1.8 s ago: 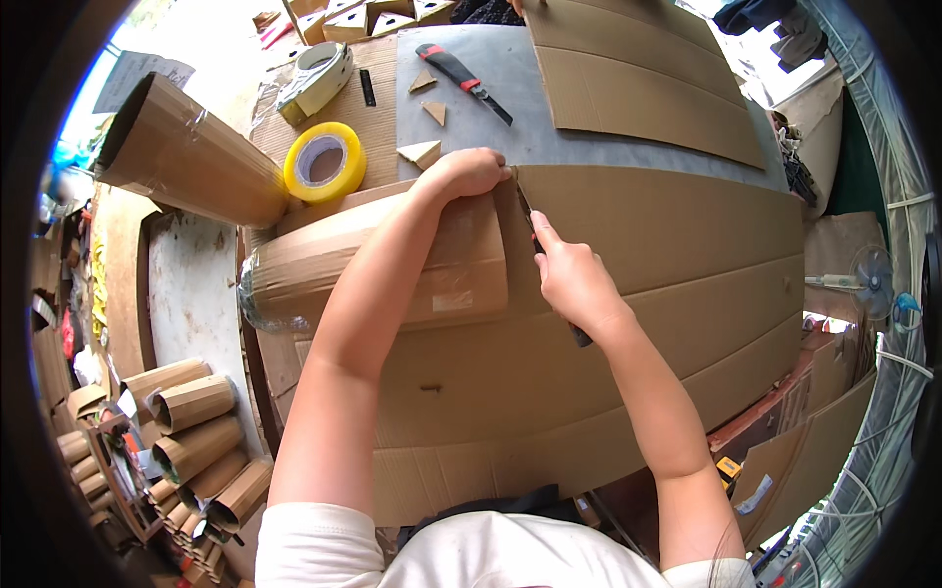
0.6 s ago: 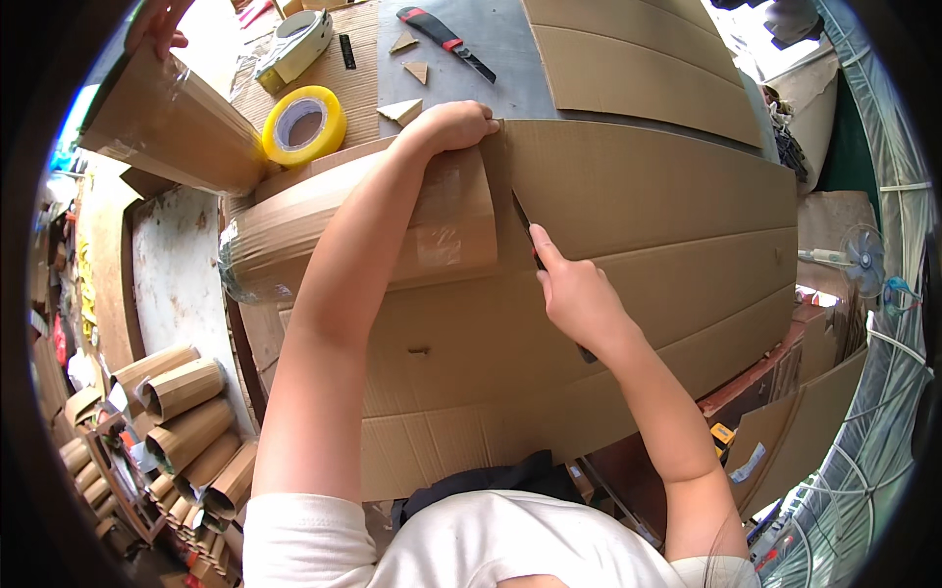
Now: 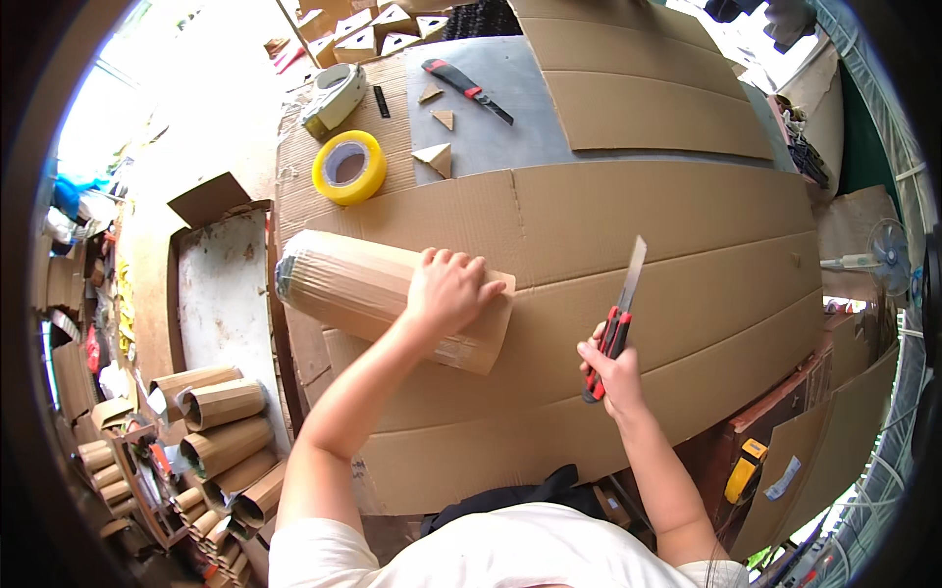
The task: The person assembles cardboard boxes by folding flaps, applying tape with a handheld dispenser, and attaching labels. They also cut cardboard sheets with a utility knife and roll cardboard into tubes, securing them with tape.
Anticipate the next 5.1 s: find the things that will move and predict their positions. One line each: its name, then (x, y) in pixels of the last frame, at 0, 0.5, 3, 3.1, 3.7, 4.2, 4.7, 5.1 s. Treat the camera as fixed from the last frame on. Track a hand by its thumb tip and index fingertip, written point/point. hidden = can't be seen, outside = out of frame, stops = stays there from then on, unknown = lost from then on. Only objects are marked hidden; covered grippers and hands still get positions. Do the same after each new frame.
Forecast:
red and black utility knife: (615, 326) (530, 329) (812, 548) (809, 529) (558, 294) (542, 258) (548, 268) (549, 275)
left hand: (499, 279)/(480, 259) (292, 271)/(299, 269) (609, 448)/(602, 439) (604, 445)/(598, 436) (468, 207)/(462, 189) (490, 182)/(477, 176) stops
right hand: (578, 343)/(589, 333) (492, 348)/(509, 344) (796, 518)/(800, 515) (795, 506)/(800, 503) (554, 307)/(560, 272) (542, 280)/(547, 241) (540, 273)/(555, 287) (538, 276)/(552, 269)

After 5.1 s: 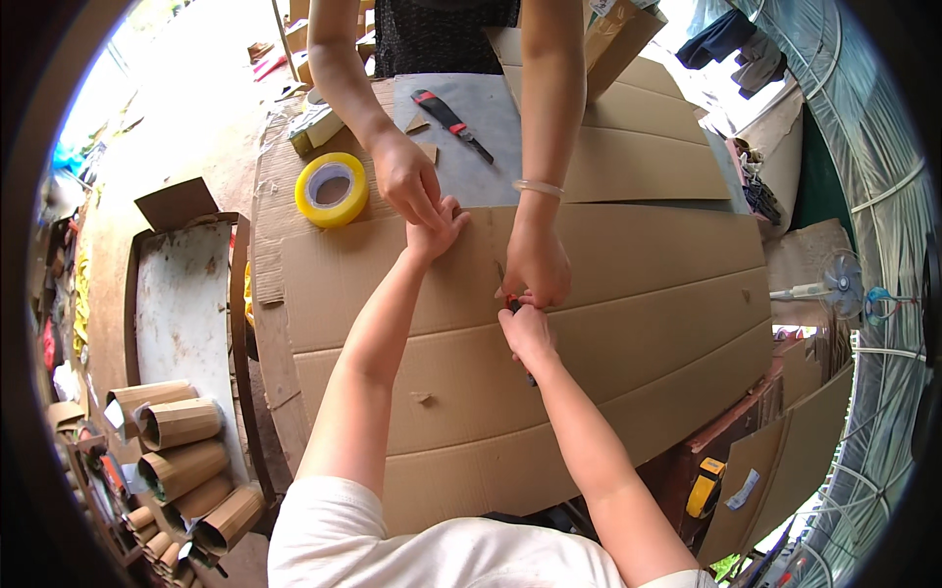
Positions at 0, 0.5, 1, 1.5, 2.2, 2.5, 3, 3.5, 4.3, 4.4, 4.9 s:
red and black utility knife: (515, 309) (524, 336) (520, 327) (520, 316) (517, 315) (521, 320) (526, 354) (536, 413) (534, 431) (533, 446) (540, 511)
left hand: (465, 213)/(453, 209) (466, 214)/(453, 209) (468, 214)/(455, 209) (468, 216)/(455, 211) (482, 300)/(478, 266) (483, 299)/(481, 265) (482, 297)/(480, 264) (482, 293)/(482, 261) (495, 422)/(488, 393) (495, 420)/(488, 391) (492, 410)/(486, 381)
right hand: (505, 310)/(517, 304) (513, 321)/(518, 312) (511, 314)/(515, 317) (517, 317)/(518, 309) (510, 310)/(516, 305) (510, 312)/(519, 309) (520, 359)/(528, 350) (532, 417)/(540, 409) (525, 432)/(534, 419) (529, 449)/(538, 436) (540, 518)/(545, 511)

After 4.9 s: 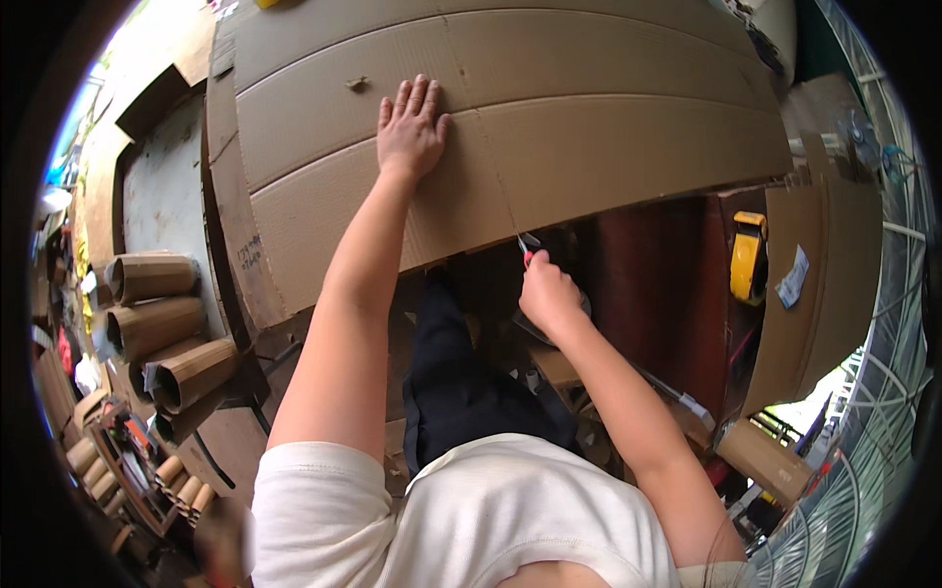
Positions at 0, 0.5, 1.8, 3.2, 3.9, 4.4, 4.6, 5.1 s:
red and black utility knife: (533, 268) (559, 252) outside outside outside outside outside outside
large creased cardboard sheet: (508, 96) (508, 96) (508, 96) (508, 96) (508, 96) (507, 74) (503, 72) (501, 62)
left hand: (444, 115)/(432, 82) (439, 121)/(427, 88) outside outside outside outside outside outside
right hand: (533, 277)/(540, 270) (546, 256)/(552, 241) outside outside outside outside outside outside

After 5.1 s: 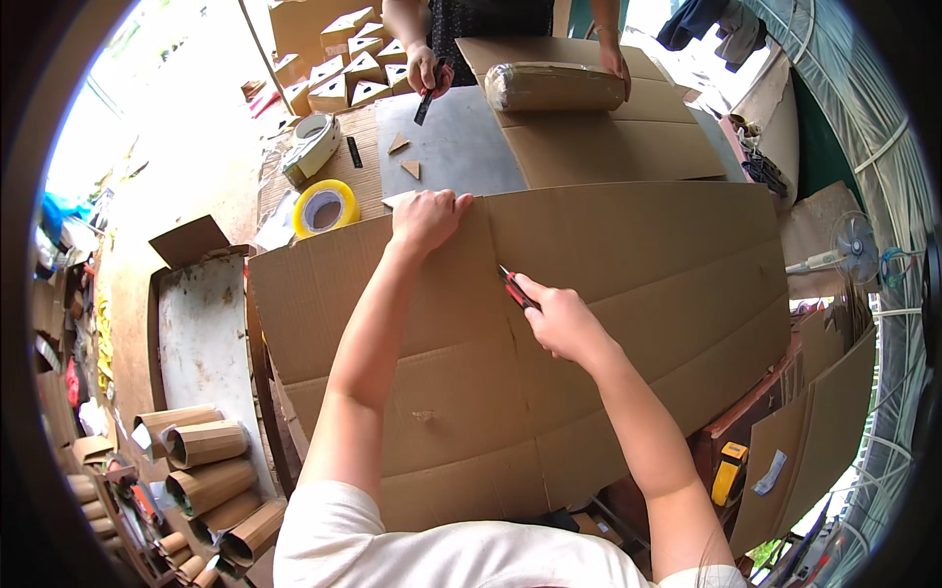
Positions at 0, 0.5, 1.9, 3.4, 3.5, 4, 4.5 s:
red and black utility knife: (520, 294) (533, 357) (567, 361) (595, 402) (604, 391) (604, 407) (604, 407)
large creased cardboard sheet: (545, 338) (543, 348) (649, 322) stops
cut cardboard panel: hidden hidden (406, 393) (415, 435) (416, 425) (387, 434) (411, 450)
left hand: (468, 197)/(443, 213) (466, 194)/(438, 208) (359, 481)/(317, 476) (411, 501)/(383, 486) (388, 497)/(356, 483) (429, 412)/(421, 395) (304, 512)/(305, 514)
right hand: (535, 308)/(522, 280) (554, 391)/(541, 345) (563, 385)/(567, 365) (600, 416)/(585, 415) (595, 403)/(600, 400) (512, 464)/(531, 442) (514, 455)/(522, 448)

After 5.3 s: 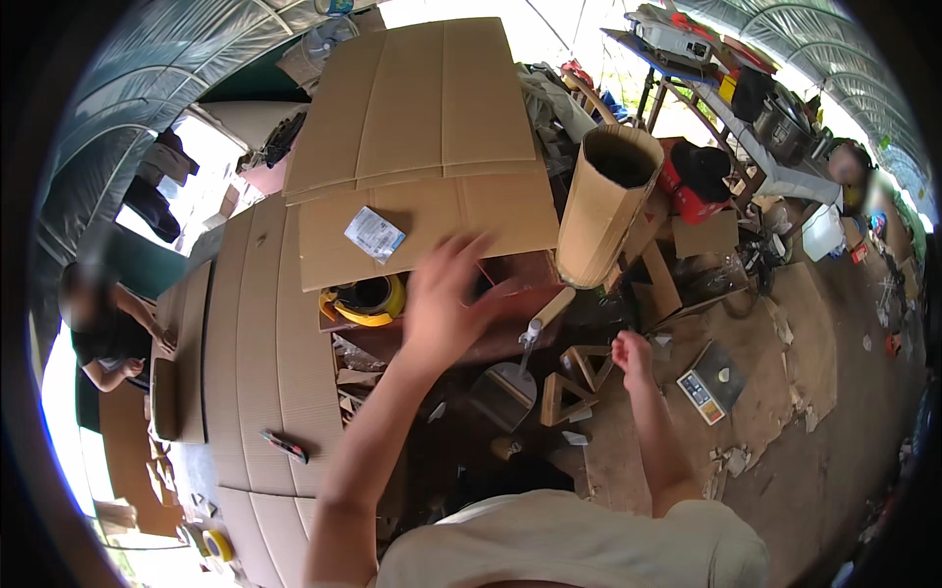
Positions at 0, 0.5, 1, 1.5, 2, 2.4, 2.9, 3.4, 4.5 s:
taped cardboard tube: (605, 206) (501, 258) (264, 555) (285, 548) (282, 553) (308, 569) (293, 568) (284, 565) (280, 566)
cut cardboard panel: (272, 541) (272, 541) (272, 541) (316, 554) (307, 554) (286, 567) (270, 558) stops
left hand: (499, 295)/(489, 241) (462, 335)/(433, 340) outside (385, 576)/(347, 571) (382, 581)/(355, 564) outside/(345, 587) (331, 586)/(312, 577) outside/(318, 582) outside/(311, 579)
right hand: (615, 336)/(613, 339) (597, 287)/(554, 277) (241, 481)/(249, 484) (244, 494)/(261, 501) (264, 511)/(271, 508) (287, 522)/(295, 515) (292, 522)/(306, 501) (301, 506)/(317, 493) (259, 517)/(238, 504)

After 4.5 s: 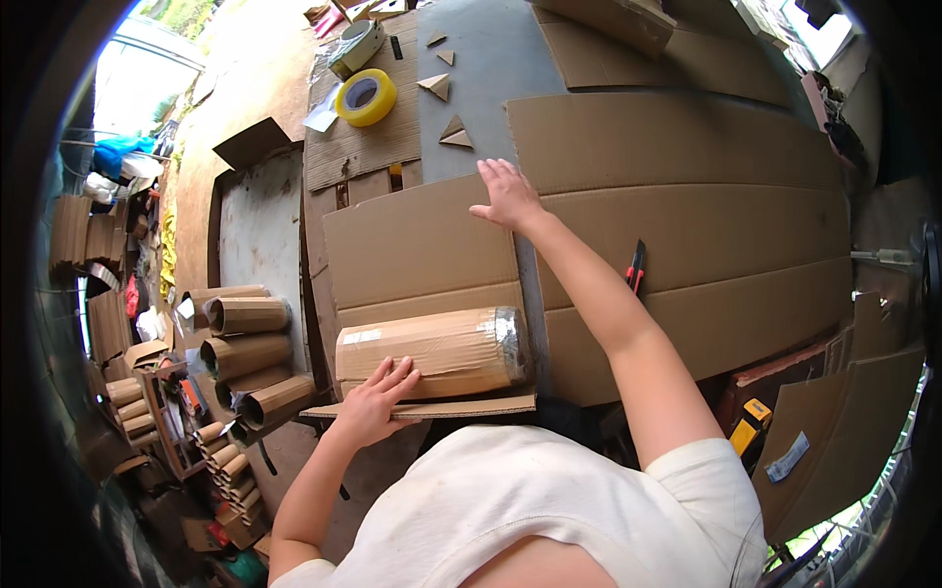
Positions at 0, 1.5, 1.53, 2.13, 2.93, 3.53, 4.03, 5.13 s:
cut cardboard panel: (424, 291) (440, 381) (444, 383) (443, 391) (407, 358) (411, 348) (413, 361) (431, 363)
yellow tape dispenser: (749, 429) (749, 429) (749, 429) (730, 431) (496, 390) (494, 398) (501, 421) (517, 422)
left hand: (415, 423)/(418, 373) (445, 378)/(434, 341) (444, 378)/(435, 341) (433, 380)/(423, 339) (473, 384)/(479, 353) (482, 328)/(494, 331) (474, 317)/(483, 318) (485, 327)/(496, 276)
right hand: (474, 215)/(483, 169) (582, 382)/(595, 366) (616, 390)/(637, 376) (713, 435)/(724, 447) (507, 414)/(520, 409) (510, 434)/(523, 427) (510, 472)/(518, 435) (525, 474)/(527, 432)

